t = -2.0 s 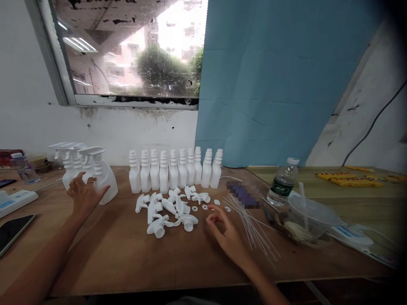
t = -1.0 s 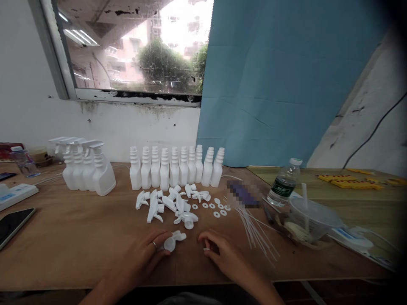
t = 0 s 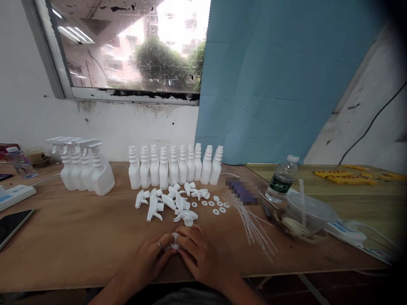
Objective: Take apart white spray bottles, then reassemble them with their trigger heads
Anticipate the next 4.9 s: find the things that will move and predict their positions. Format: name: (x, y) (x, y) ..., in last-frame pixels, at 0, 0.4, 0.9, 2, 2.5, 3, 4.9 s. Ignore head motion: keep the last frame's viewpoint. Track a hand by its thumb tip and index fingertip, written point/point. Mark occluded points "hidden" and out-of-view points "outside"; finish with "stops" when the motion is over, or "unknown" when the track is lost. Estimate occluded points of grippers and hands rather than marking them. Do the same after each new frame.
white trigger head: (175, 242) (176, 241) (181, 242) (174, 245) (176, 243) (177, 242) (216, 214)
thin translucent dip tube: hidden hidden (243, 213) (179, 206) (190, 201) (195, 196) (191, 198)
left hand: (174, 249)/(178, 247) (174, 249)/(179, 247) (171, 248)/(173, 240) (175, 250)/(179, 241) (174, 248)/(179, 237) (175, 249)/(179, 239) (140, 177)/(134, 169)
right hand: (183, 248)/(174, 241) (184, 248)/(175, 245) (250, 210)/(239, 207) (175, 214)/(177, 228) (177, 212)/(178, 227) (185, 202)/(188, 222) (214, 219)/(218, 214)

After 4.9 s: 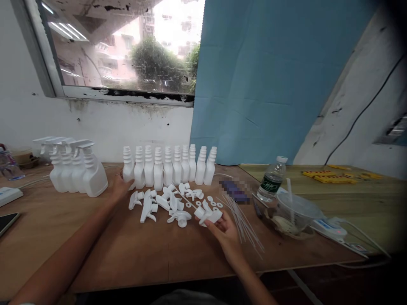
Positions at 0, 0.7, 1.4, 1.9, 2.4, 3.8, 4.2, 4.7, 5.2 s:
white trigger head: (209, 214) (217, 210) (184, 181) (157, 179) (155, 177) (156, 183) (157, 184) (142, 193) (86, 151)
white bottle body: (128, 171) (125, 174) (158, 222) (153, 232) (154, 230) (156, 237) (160, 237) (152, 248) (99, 186)
left hand: (134, 179)/(128, 170) (117, 179)/(121, 168) (153, 234)/(163, 207) (157, 184)/(156, 168) (154, 176)/(157, 170) (155, 180)/(158, 176) (139, 193)/(138, 176) (140, 251)/(138, 235) (99, 192)/(89, 189)
right hand: (206, 220)/(211, 214) (219, 218)/(225, 216) (193, 185)/(189, 176) (167, 183)/(163, 175) (164, 194)/(166, 181) (157, 196)/(160, 189) (148, 213)/(155, 202) (131, 233)/(132, 204) (201, 202)/(199, 195)

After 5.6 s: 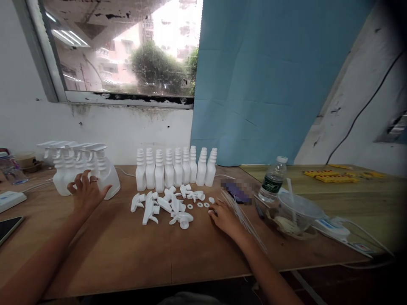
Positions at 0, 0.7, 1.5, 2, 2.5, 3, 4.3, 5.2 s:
white trigger head: (182, 219) (185, 226) (177, 239) (175, 238) (176, 240) (174, 240) (170, 240) (180, 246)
thin translucent dip tube: hidden hidden hidden hidden hidden (239, 214) (174, 199) (172, 216)
small white ring washer: hidden (202, 214) (176, 231) (175, 232) (176, 235) (175, 235) hidden hidden
left hand: (110, 183)/(97, 178) (184, 234)/(190, 224) (172, 247)/(179, 237) (173, 248)/(178, 241) (171, 246)/(176, 239) (171, 247)/(176, 235) (171, 246)/(176, 236) (178, 238)/(182, 233)
right hand: (212, 212)/(207, 210) (203, 213)/(203, 216) (181, 246)/(176, 241) (182, 242)/(177, 241) (190, 231)/(182, 228) (244, 211)/(241, 217) (176, 202)/(175, 215) (193, 245)/(180, 240)

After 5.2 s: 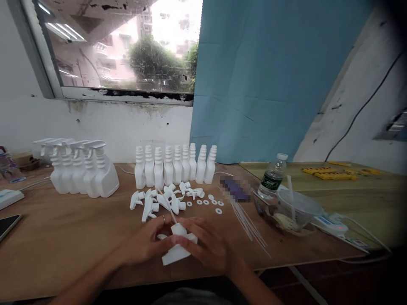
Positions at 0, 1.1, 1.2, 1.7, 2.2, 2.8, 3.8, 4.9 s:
white trigger head: (179, 244) (282, 218) (288, 217) (254, 203) (223, 149) (177, 168) (164, 178) (165, 179)
white bottle body: (140, 172) (135, 173) (136, 174) (142, 179) (154, 194) (172, 220) (166, 223) (170, 226)
thin translucent dip tube: (171, 213) (220, 200) (220, 199) (208, 200) (196, 177) hidden hidden hidden
left hand: (177, 235)/(181, 230) (126, 178)/(129, 169) (128, 179)/(131, 170) (133, 182)/(138, 173) (141, 203)/(149, 189) (164, 212)/(164, 195) (162, 174)/(168, 174) (151, 219)/(148, 196)
right hand: (192, 242)/(179, 237) (276, 223)/(277, 203) (284, 224)/(281, 203) (256, 210)/(254, 197) (229, 156)/(222, 149) (180, 173)/(180, 173) (165, 192)/(168, 175) (157, 199)/(155, 194)

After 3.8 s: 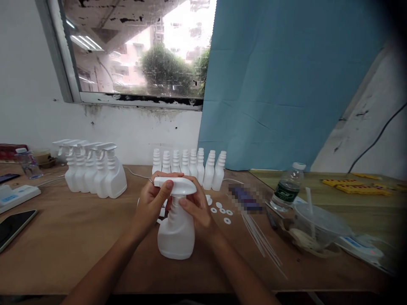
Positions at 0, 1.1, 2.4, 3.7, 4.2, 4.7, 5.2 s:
white trigger head: (176, 186) (177, 188) (119, 151) stops
white bottle body: (176, 233) (180, 237) (125, 182) (122, 182) stops
white trigger head: (155, 214) (155, 214) (155, 214) (175, 238) stops
small white ring washer: (227, 220) (227, 220) (227, 220) (179, 232) (175, 231) (175, 232) (175, 234)
left hand: (172, 179)/(177, 180) (159, 225)/(156, 201) (122, 184)/(117, 182) (167, 237)/(174, 239) (172, 246)/(176, 241) (170, 247)/(177, 240) (170, 248)/(172, 243)
right hand: (175, 199)/(178, 181) (166, 205)/(164, 200) (231, 214)/(227, 218) (188, 246)/(176, 231) (181, 241)/(175, 238) (181, 254)/(174, 231) (209, 227)/(205, 221)

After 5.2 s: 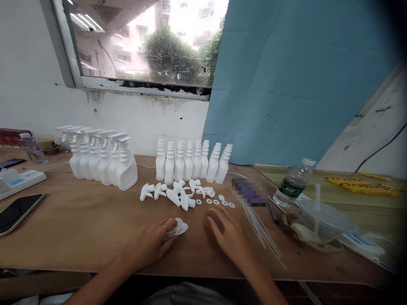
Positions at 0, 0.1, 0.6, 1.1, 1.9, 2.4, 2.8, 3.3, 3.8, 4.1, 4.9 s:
thin translucent dip tube: hidden hidden (250, 213) (268, 209) (207, 196) (212, 208) (210, 204) (201, 200) (187, 205) (183, 206) (183, 210)
left hand: (174, 236)/(175, 232) (174, 236)/(174, 233) (174, 236)/(175, 231) (174, 237)/(175, 229) (174, 238)/(180, 217) (173, 236)/(178, 221) stops
right hand: (212, 219)/(208, 213) (231, 217)/(230, 212) (255, 221)/(253, 229) (269, 214)/(266, 222) (185, 213)/(186, 214) (185, 219)/(180, 222) (187, 218)/(181, 220) (185, 218)/(181, 221) (182, 220)/(180, 224) (180, 220)/(180, 226) (178, 222)/(180, 229)

